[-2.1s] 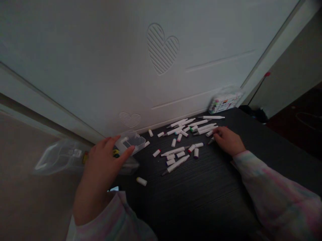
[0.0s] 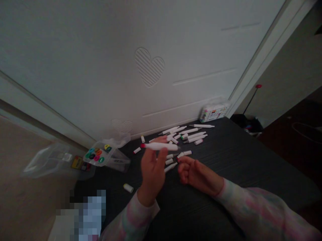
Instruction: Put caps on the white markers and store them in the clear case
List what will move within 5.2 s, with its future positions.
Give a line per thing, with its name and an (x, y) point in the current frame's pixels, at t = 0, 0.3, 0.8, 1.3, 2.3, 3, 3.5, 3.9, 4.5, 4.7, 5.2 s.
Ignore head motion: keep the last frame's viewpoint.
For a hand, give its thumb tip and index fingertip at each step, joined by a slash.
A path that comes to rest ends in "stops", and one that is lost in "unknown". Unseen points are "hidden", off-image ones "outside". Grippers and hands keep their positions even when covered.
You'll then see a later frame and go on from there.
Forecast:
white marker with red tips: (160, 147) (144, 150) (171, 181) (167, 177) (147, 173) (154, 176) (157, 179) (159, 179) (172, 194) (173, 195) (173, 192)
white marker cap: (199, 142) (199, 142) (199, 144) (194, 145) (177, 176) (177, 179) (178, 181) (178, 184) hidden hidden hidden
left hand: (163, 146)/(166, 141) (140, 143)/(146, 146) (168, 171)/(172, 175) (169, 174)/(170, 174) (146, 170)/(149, 170) (158, 176)/(159, 175) (161, 179)/(164, 179) (163, 180)/(164, 178) (176, 195)/(177, 191) stops
right hand: (195, 162)/(180, 161) (183, 157)/(182, 160) (198, 146)/(194, 143) (192, 149)/(191, 143) (174, 183)/(175, 180) (174, 184)/(172, 181) (173, 188)/(171, 183) (174, 189)/(172, 186) (176, 197)/(177, 196) stops

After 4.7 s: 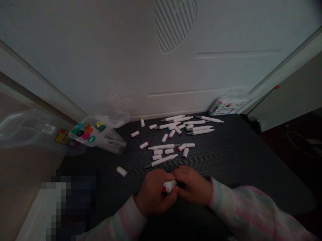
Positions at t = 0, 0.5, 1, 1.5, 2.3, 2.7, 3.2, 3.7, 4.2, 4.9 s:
white marker with red tips: (170, 186) (169, 183) (169, 182) (169, 181) (168, 180) (168, 179) (168, 175) (183, 151) (176, 168) (150, 172)
white marker cap: hidden hidden hidden hidden hidden hidden hidden (180, 178) (177, 190) (175, 183)
left hand: (175, 188)/(176, 184) (175, 186)/(176, 185) (175, 186)/(175, 183) (174, 184)/(175, 181) (175, 183)/(175, 182) (175, 183)/(176, 181) (167, 182)/(169, 174) (112, 172)/(94, 168) (152, 178)/(150, 161) (148, 164)/(155, 165)
right hand: (172, 189)/(173, 187) (172, 187)/(173, 186) (172, 187)/(174, 186) (172, 188)/(172, 185) (172, 187)/(173, 185) (171, 187)/(173, 185) (170, 186)/(171, 184) (176, 170)/(171, 170) (172, 194)/(168, 191) (172, 190)/(166, 179)

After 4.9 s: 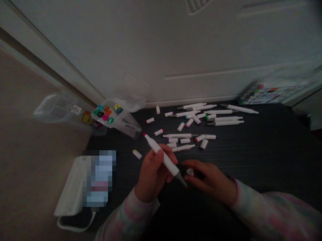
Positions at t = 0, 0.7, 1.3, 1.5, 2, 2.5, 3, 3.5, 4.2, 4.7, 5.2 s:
white marker with red tips: (164, 158) (163, 159) (181, 164) (179, 163) (176, 158) (176, 159) (176, 160) (174, 159) (170, 155) (167, 152) (172, 154)
white marker cap: (190, 172) (201, 154) (227, 131) (227, 132) (227, 138) stops
white cap with red end: (199, 139) (199, 139) (199, 139) (199, 139) (199, 139) (199, 139) (200, 141) (203, 150) (201, 153) (202, 156) (197, 158)
left hand: (163, 149)/(169, 151) (160, 146)/(166, 147) (181, 156)/(184, 158) (180, 155)/(182, 157) (179, 152)/(180, 155) (177, 153)/(179, 154) (178, 153)/(178, 154) (175, 152)/(177, 153) (170, 151)/(172, 151) (167, 150)/(169, 148) (175, 153)/(177, 151)
right hand: (185, 178)/(179, 167) (205, 153)/(197, 148) (216, 131)/(216, 123) (216, 131)/(216, 124) (226, 129)/(220, 125) (203, 144)/(199, 137) (203, 144)/(197, 138) (206, 156)/(201, 144) (200, 155)/(197, 148) (201, 158)/(203, 153) (195, 161)/(199, 157)

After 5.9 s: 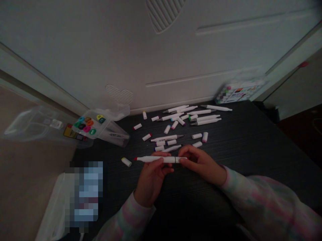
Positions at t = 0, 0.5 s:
white marker with red tips: (157, 159) (161, 167)
white cap with red end: (182, 160) (186, 167)
left hand: (164, 158)/(166, 156) (166, 158)/(172, 164)

